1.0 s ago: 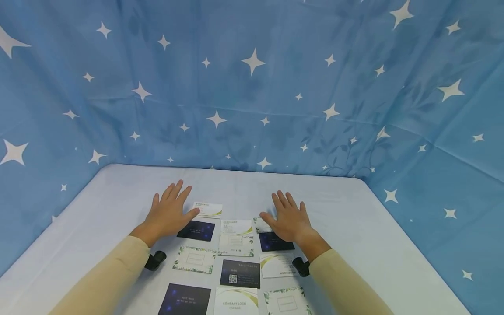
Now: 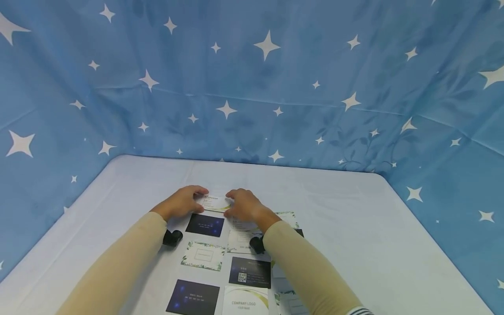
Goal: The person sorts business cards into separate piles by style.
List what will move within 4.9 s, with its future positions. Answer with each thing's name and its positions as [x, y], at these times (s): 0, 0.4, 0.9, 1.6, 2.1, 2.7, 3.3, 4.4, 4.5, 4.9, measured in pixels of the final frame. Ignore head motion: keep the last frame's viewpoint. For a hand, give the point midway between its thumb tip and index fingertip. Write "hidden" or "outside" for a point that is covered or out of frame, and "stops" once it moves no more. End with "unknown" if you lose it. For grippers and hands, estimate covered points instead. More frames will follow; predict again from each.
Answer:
white business card with gold swoosh: [214, 203] [215, 202] [203, 192] [199, 186] [199, 187] [199, 187] [199, 187] [199, 187] [199, 187] hidden
white business card with gold swoosh: [243, 226] [243, 226] [243, 226] [243, 226] [243, 226] [243, 226] [246, 223] [220, 195] [216, 192] [205, 187]
left hand: [209, 201] [208, 199] [195, 189] [192, 184] [201, 184] [237, 219] [240, 224] [212, 192] [207, 190] [197, 185]
right hand: [228, 204] [229, 202] [218, 192] [215, 186] [224, 186] [256, 220] [257, 226] [237, 195] [232, 193] [221, 188]

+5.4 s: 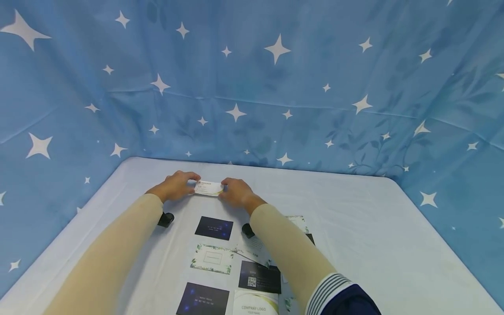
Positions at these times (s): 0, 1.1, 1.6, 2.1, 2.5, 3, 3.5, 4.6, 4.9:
left hand: [201, 185] [200, 187] [201, 185] [229, 195] [260, 224] [292, 260] [294, 265] [296, 271] [296, 270]
right hand: [224, 189] [223, 190] [224, 188] [253, 196] [292, 224] [314, 257] [321, 269] stops

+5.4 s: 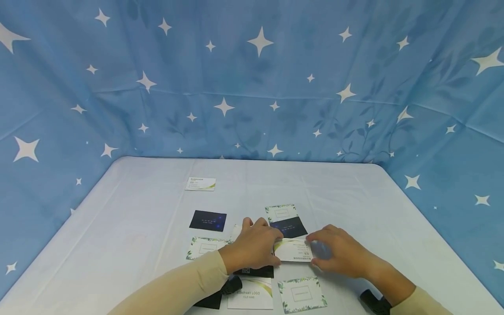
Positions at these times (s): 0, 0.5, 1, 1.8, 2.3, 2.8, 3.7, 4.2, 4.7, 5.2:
white business card with gold swoosh: [294, 250] [267, 225] [222, 195] [201, 181] stops
left hand: [286, 253] [260, 224] [216, 192] [195, 179] [193, 182] [192, 182] [215, 201] [238, 272] [242, 295] [243, 298]
right hand: [312, 252] [286, 227] [240, 195] [217, 180] [215, 183] [216, 183] [236, 201] [260, 262] [265, 292] [264, 297]

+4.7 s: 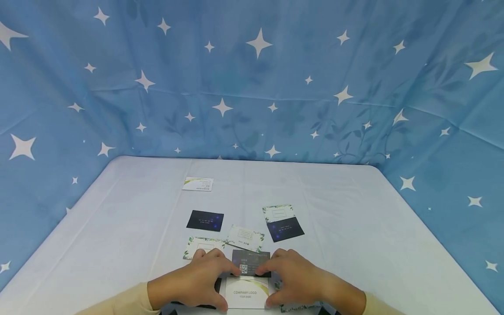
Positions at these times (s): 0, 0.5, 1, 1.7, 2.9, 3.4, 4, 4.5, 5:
white and gold company logo card: [247, 292] [247, 293] [246, 294] [244, 294] [224, 217] [204, 185] [198, 184] stops
left hand: [240, 295] [241, 298] [239, 301] [236, 297] [213, 216] [196, 183] [191, 181] stops
right hand: [262, 292] [261, 297] [261, 298] [262, 296] [242, 217] [220, 184] [214, 182] stops

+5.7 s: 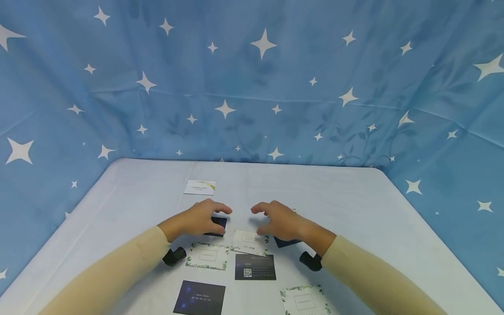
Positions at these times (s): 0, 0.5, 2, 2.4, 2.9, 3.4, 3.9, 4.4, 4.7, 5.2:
leaf-bordered white business card: [250, 242] [250, 243] [231, 190] stops
left hand: [232, 222] [241, 241] [225, 188] [224, 189] [224, 189] [222, 192] [214, 224] [201, 254] [200, 259] [201, 252]
right hand: [256, 222] [265, 246] [246, 189] [245, 188] [245, 188] [243, 188] [236, 219] [222, 254] [223, 258] [225, 250]

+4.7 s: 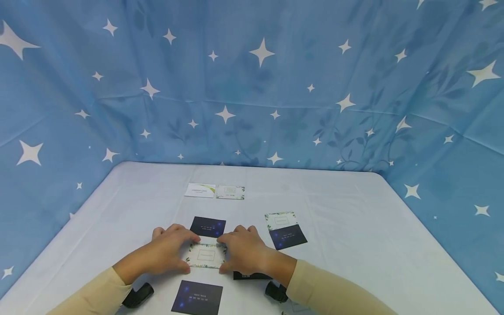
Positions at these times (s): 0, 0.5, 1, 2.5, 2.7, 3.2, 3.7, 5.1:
leaf-bordered white business card: [206, 255] [208, 252] [226, 201] [233, 191] stops
left hand: [199, 259] [200, 252] [219, 203] [240, 194] [255, 202] [274, 214] stops
right hand: [221, 258] [224, 251] [240, 201] [258, 192] [274, 198] [290, 209] [286, 209] [288, 216]

